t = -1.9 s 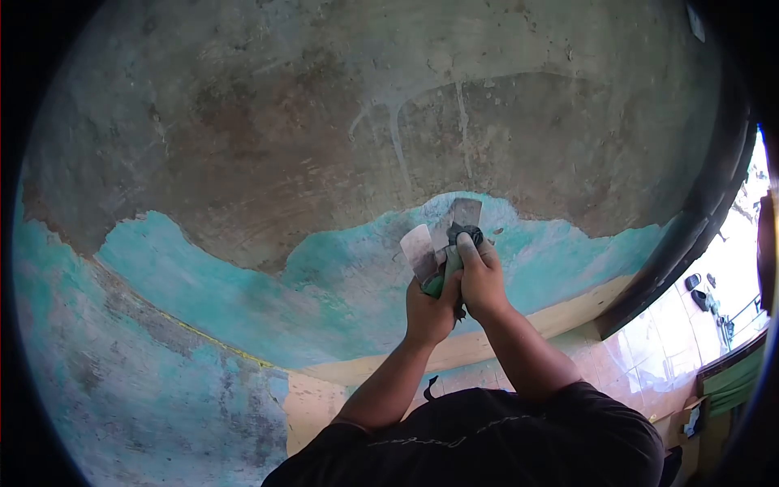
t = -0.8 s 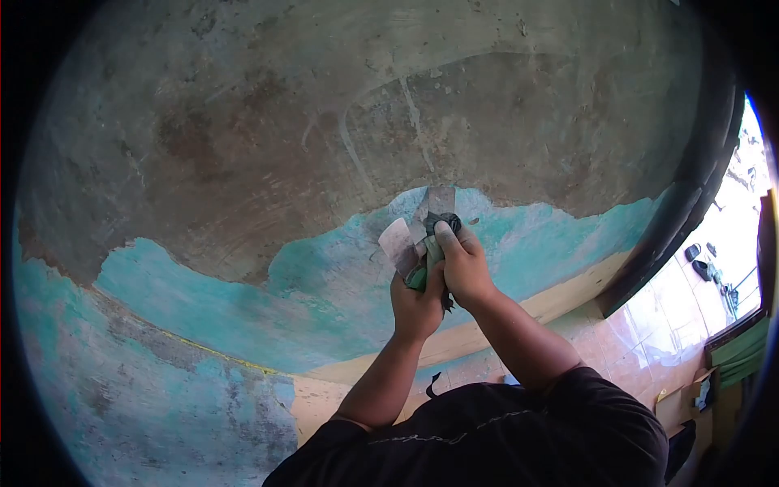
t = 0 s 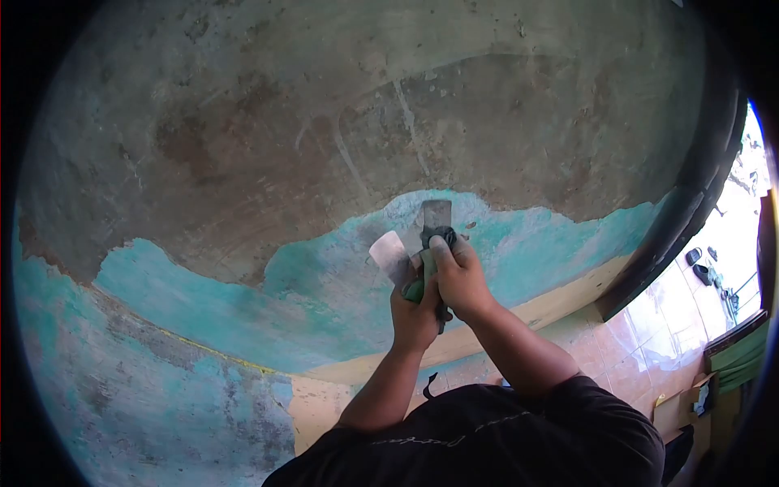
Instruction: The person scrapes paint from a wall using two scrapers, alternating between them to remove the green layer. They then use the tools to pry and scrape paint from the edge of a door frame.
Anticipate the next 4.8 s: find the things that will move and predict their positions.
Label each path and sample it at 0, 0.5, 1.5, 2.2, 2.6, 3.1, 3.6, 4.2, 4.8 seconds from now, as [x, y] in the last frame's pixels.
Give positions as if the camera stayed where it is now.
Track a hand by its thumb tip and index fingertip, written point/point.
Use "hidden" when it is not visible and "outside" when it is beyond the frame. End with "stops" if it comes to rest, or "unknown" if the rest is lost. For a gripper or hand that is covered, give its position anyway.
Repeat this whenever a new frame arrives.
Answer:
wide scraper with green handle: [399, 267] [402, 259] [418, 259] [422, 264] [417, 271] [430, 280] [431, 271] stops
narrow cloth-wrapped scraper: [437, 236] [438, 227] [455, 229] [455, 230] [453, 236] [462, 251] [459, 234] stops
left hand: [437, 273]/[437, 270] [440, 266]/[442, 262] [457, 269]/[454, 264] [460, 268]/[452, 258] [459, 277]/[453, 276] [461, 285]/[455, 266] [458, 274]/[457, 266] stops
right hand: [435, 237]/[424, 245] [439, 231]/[427, 241] [453, 234]/[441, 238] [455, 238]/[442, 243] [467, 241]/[438, 241] [464, 253]/[447, 256] [460, 234]/[443, 242] stops

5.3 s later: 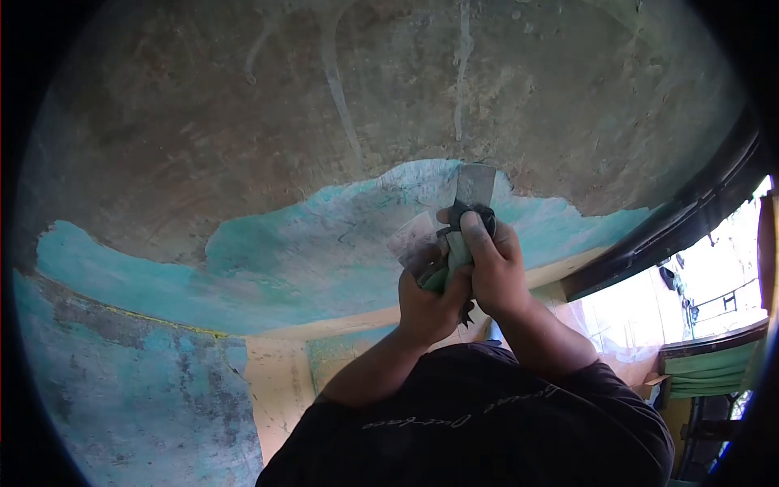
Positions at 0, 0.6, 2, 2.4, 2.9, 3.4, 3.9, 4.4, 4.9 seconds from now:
wide scraper with green handle: [422, 254] [421, 250] [420, 245] [410, 233] [412, 245] [407, 248] [412, 242] [408, 241] [403, 243]
left hand: [467, 267]/[464, 257] [468, 266]/[465, 256] [466, 260]/[459, 244] [462, 253]/[457, 239] [459, 263]/[451, 246] [457, 264]/[452, 244] [460, 260]/[453, 244] [456, 264]/[453, 248] [449, 269]/[445, 249]

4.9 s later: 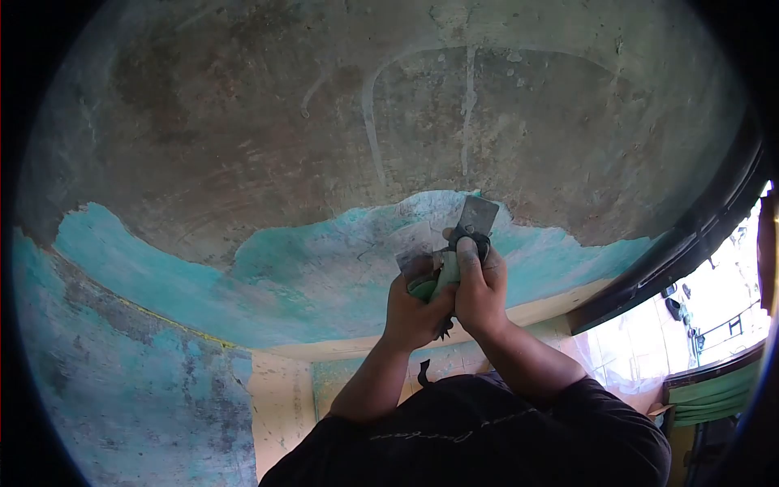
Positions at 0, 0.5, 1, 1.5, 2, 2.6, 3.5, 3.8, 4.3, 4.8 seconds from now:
wide scraper with green handle: [415, 262] [414, 254] [416, 248] [413, 255] [416, 254] [416, 261] [416, 250] [404, 251] [426, 276] [420, 278]
left hand: [454, 286]/[451, 270] [449, 281]/[447, 264] [450, 274]/[449, 254] [449, 280]/[447, 254] [459, 276]/[458, 247] [453, 285]/[449, 256] [454, 277]/[453, 247] [449, 278]/[450, 247] [468, 293]/[463, 277] [457, 293]/[450, 282]
right hand: [466, 241]/[446, 237] [465, 239]/[448, 229] [466, 239]/[453, 223] [462, 243]/[448, 229] [468, 243]/[456, 233] [464, 245]/[448, 234] [466, 244]/[455, 231] [458, 246]/[451, 236] [470, 246]/[450, 244] [452, 262]/[443, 241]

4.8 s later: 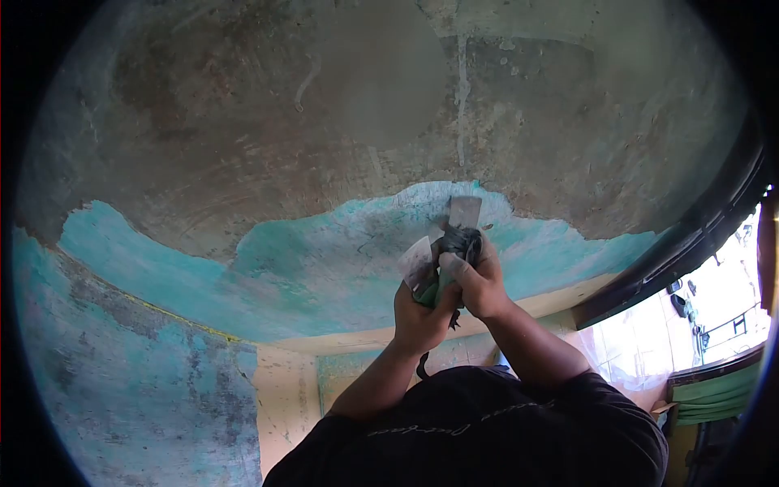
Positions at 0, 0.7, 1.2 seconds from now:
wide scraper with green handle: [420, 270] [436, 311] [486, 306]
narrow cloth-wrapped scraper: [461, 237] [457, 301] [498, 301]
left hand: [456, 285]/[450, 273] [447, 323]/[431, 308] [495, 318]/[477, 299]
right hand: [452, 253]/[442, 232] [470, 295]/[448, 291] [505, 304]/[489, 304]

